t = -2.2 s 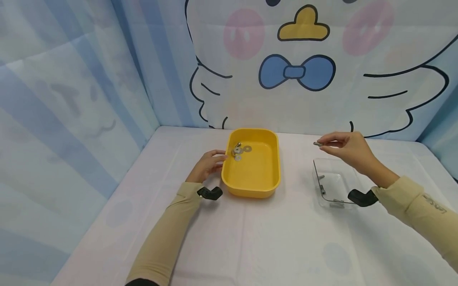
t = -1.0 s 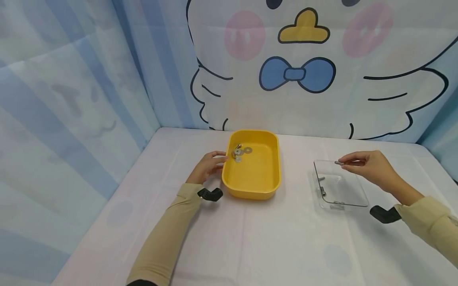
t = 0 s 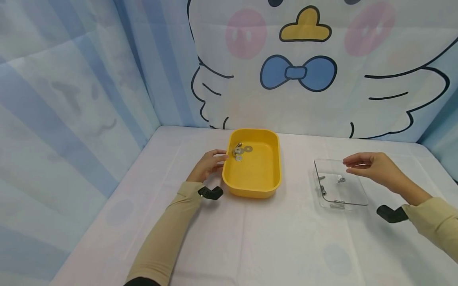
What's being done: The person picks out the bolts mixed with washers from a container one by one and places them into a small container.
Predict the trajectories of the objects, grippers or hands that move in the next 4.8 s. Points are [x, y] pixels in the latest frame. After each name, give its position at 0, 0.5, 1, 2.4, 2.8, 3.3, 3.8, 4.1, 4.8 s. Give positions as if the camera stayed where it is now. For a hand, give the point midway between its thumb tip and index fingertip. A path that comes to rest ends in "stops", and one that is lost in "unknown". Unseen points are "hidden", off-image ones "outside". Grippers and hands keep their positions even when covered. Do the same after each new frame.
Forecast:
right hand: [344, 167] [343, 164] [337, 161] [303, 144] [295, 140] [284, 138] [277, 138] [271, 139] [258, 138]

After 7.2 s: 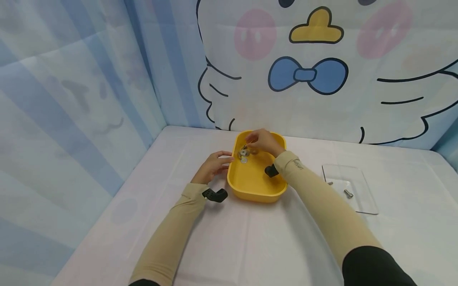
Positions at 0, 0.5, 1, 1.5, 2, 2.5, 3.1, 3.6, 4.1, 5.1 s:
small silver bolt: [245, 148] [245, 148] [245, 148] [245, 148] [246, 148] [248, 150] [249, 146] [247, 142] [245, 139] [246, 137]

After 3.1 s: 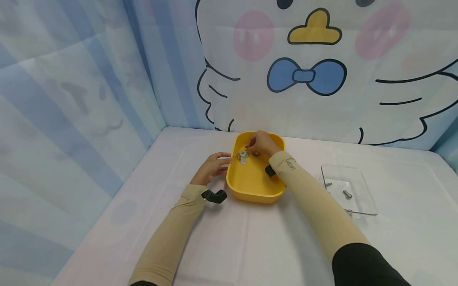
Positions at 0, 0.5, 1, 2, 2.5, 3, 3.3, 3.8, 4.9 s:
small silver bolt: [248, 147] [246, 142] [244, 139] [245, 138] [254, 146] [265, 156] [271, 161] [284, 167] [329, 166]
right hand: [249, 149] [248, 144] [246, 140] [248, 140] [256, 149] [267, 158] [273, 162] [286, 170] [329, 171]

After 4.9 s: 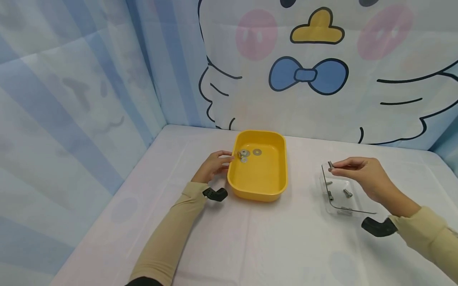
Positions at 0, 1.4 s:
small silver bolt: [331, 165] [345, 177]
right hand: [330, 170] [348, 175]

